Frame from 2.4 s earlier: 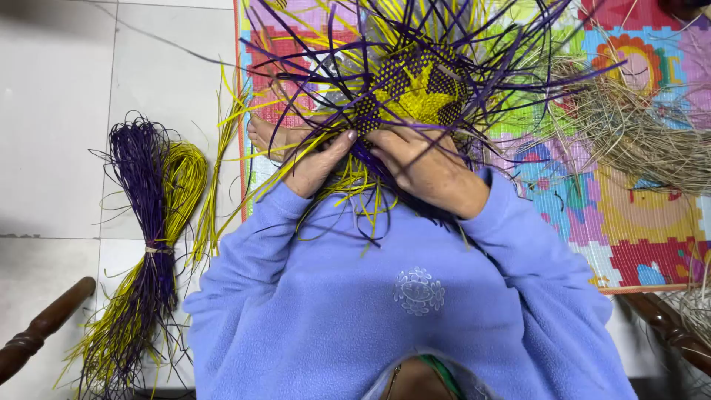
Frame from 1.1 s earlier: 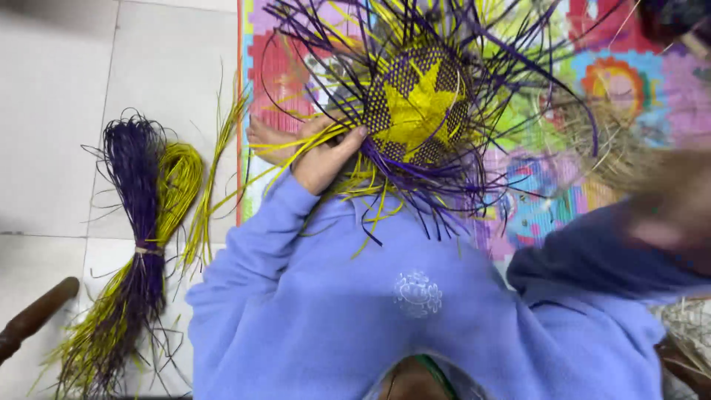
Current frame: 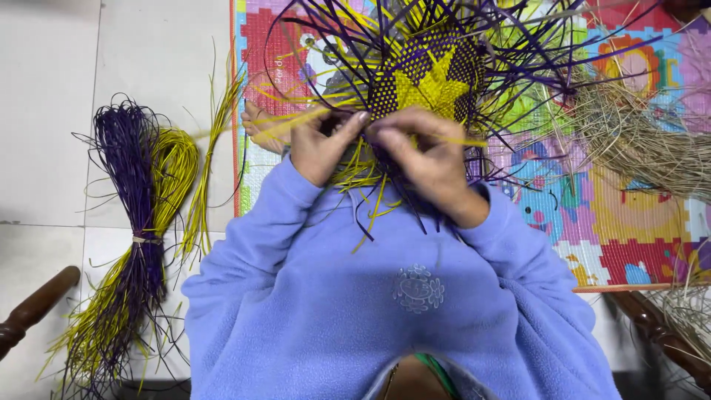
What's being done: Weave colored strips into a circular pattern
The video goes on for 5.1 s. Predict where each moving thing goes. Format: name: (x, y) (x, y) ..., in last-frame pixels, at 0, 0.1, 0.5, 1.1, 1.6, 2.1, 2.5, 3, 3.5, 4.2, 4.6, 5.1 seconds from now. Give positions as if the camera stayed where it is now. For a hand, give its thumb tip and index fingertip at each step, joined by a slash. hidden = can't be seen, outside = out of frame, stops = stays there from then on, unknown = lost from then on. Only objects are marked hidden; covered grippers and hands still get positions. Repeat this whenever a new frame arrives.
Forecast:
left hand: (363, 118)/(357, 118) (356, 117)/(350, 127) (343, 129)/(338, 134) (350, 127)/(354, 127) (355, 124)/(355, 123) (350, 127)/(355, 124) (352, 115)/(345, 99) (350, 127)/(353, 125) (351, 123)/(357, 118) (350, 121)/(355, 120) (346, 107)/(352, 113) (357, 114)/(355, 120)
right hand: (377, 139)/(374, 132) (353, 165)/(342, 160) (345, 185)/(329, 174) (382, 132)/(381, 115) (369, 116)/(370, 113) (368, 115)/(374, 107) (370, 108)/(366, 99) (364, 114)/(366, 109) (369, 135)/(364, 138) (368, 113)/(372, 113) (363, 117)/(361, 115) (359, 93)/(362, 95)

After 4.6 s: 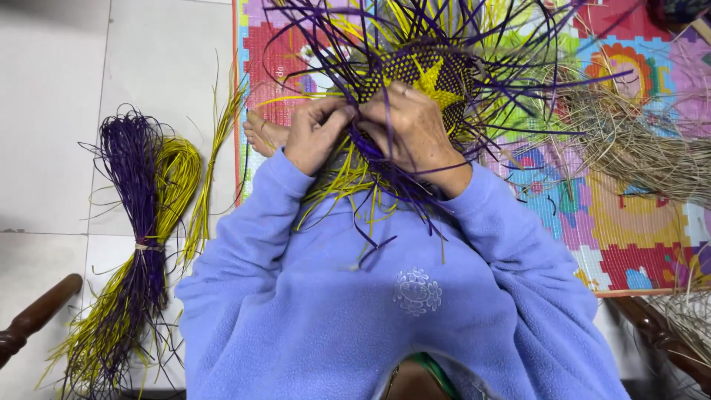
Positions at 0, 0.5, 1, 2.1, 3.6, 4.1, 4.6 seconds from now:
left hand: (347, 113)/(353, 119) (358, 120)/(356, 126) (355, 125)/(359, 120) (363, 125)/(350, 119) (346, 130)/(351, 126) (356, 127)/(359, 129) (361, 127)/(353, 133)
right hand: (363, 121)/(362, 119) (359, 98)/(362, 100) (364, 121)/(364, 106) (382, 184)/(391, 178) (359, 175)/(346, 162) (379, 134)/(373, 114) (374, 124)/(369, 111)

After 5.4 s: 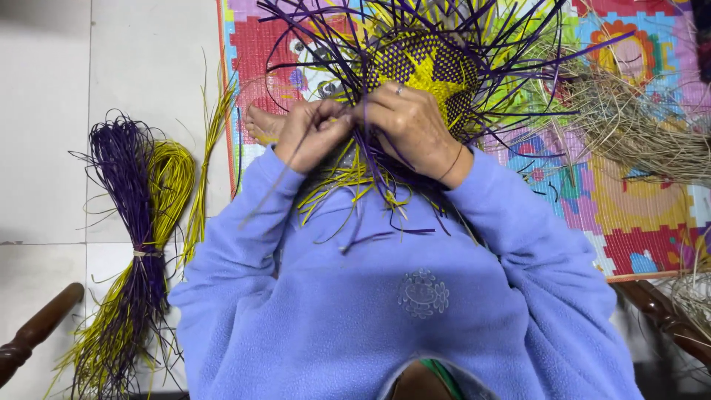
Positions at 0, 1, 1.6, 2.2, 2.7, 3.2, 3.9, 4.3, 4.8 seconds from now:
left hand: (350, 125)/(350, 125) (357, 121)/(354, 125) (354, 111)/(355, 110) (336, 106)/(336, 128) (360, 115)/(347, 107) (356, 115)/(348, 111) (350, 122)/(346, 122) (331, 123)/(338, 109) (334, 128)/(336, 131)
right hand: (361, 114)/(367, 123) (351, 96)/(349, 94) (359, 128)/(367, 119) (383, 209)/(377, 201) (375, 121)/(365, 106) (399, 99)/(396, 93) (332, 178)/(318, 171) (374, 128)/(361, 110) (354, 109)/(348, 104)

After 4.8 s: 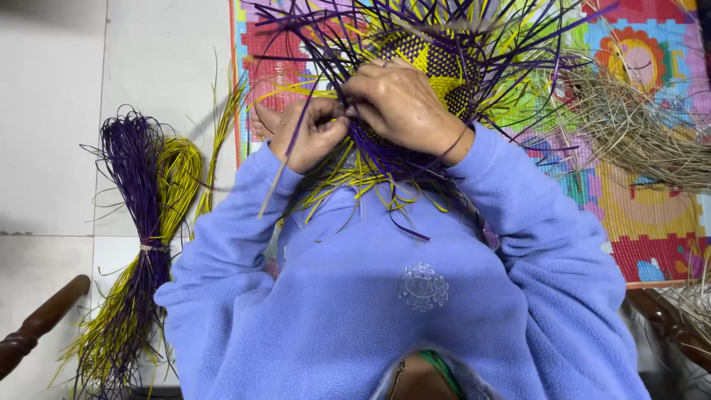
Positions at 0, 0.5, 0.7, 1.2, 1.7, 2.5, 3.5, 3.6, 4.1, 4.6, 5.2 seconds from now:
purple and yellow star weaving: (413, 84) (414, 86) (415, 87) (420, 86) (419, 85) (420, 81) (428, 74) (428, 73) (418, 89) (419, 79) (414, 85)
left hand: (340, 125)/(342, 128) (336, 118)/(344, 116) (341, 115)/(344, 107) (347, 114)/(349, 119) (347, 114)/(343, 116) (353, 108)/(347, 116) (359, 106)/(360, 93) (358, 102)/(362, 92) (347, 111)/(342, 113) (343, 117)/(340, 124) (340, 112)/(344, 118)
right hand: (360, 106)/(354, 101) (361, 101)/(360, 104) (361, 102)/(361, 100) (371, 113)/(362, 111) (361, 98)/(362, 86) (361, 87)/(363, 81) (372, 101)/(372, 89) (372, 105)/(372, 94) (337, 160)/(327, 148) (366, 111)/(357, 101) (358, 102)/(355, 98)

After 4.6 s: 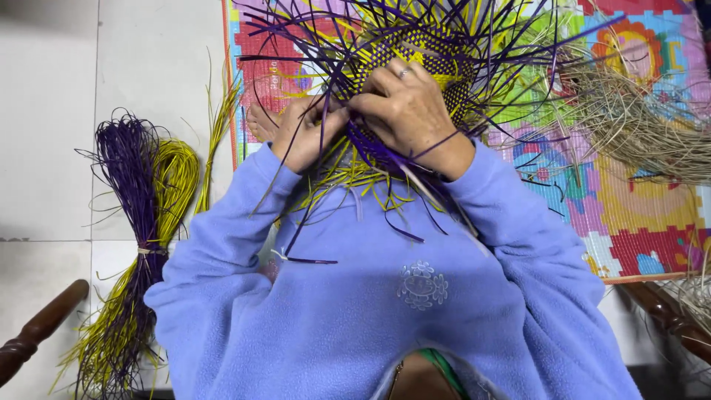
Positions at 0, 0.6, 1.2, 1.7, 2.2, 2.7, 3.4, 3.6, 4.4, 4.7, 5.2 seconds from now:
left hand: (340, 118)/(337, 125) (337, 113)/(342, 119) (346, 110)/(347, 107) (345, 104)/(348, 99) (347, 108)/(347, 109) (347, 104)/(339, 111) (350, 108)/(345, 108) (350, 101)/(339, 112) (352, 88)/(350, 95) (353, 86)/(352, 96) (350, 80)/(352, 103)
right hand: (363, 112)/(355, 102) (355, 103)/(352, 99) (363, 108)/(359, 104) (359, 95)/(357, 83) (358, 90)/(355, 85) (363, 96)/(363, 86) (373, 128)/(364, 119) (451, 360)/(440, 345) (429, 168)/(403, 150) (390, 125)/(374, 113) (383, 128)/(368, 115)

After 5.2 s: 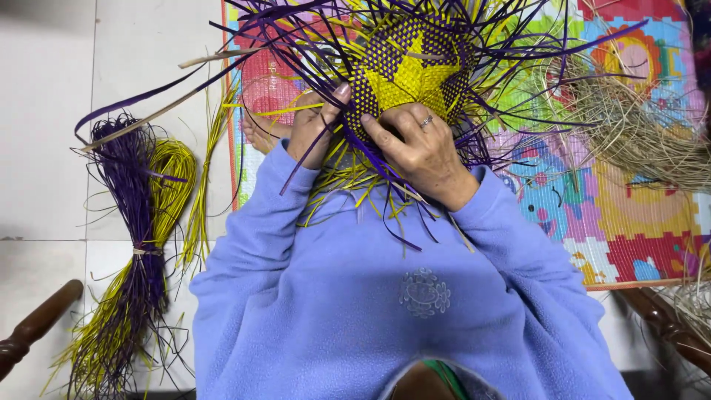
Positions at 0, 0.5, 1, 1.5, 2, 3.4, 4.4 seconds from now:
purple and yellow star weaving: (407, 80) (406, 80) (407, 81) (410, 87) (409, 91) (376, 33) (380, 61)
left hand: (345, 86)/(347, 108) (347, 87)/(347, 111) (352, 92)/(346, 118) (342, 98)/(336, 125) (350, 113)/(342, 128) (308, 39)/(306, 48) (340, 90)/(332, 80)
right hand: (379, 133)/(364, 121) (379, 135)/(364, 122) (382, 133)/(363, 118) (366, 172)/(371, 166) (364, 176)/(367, 171) outside unknown

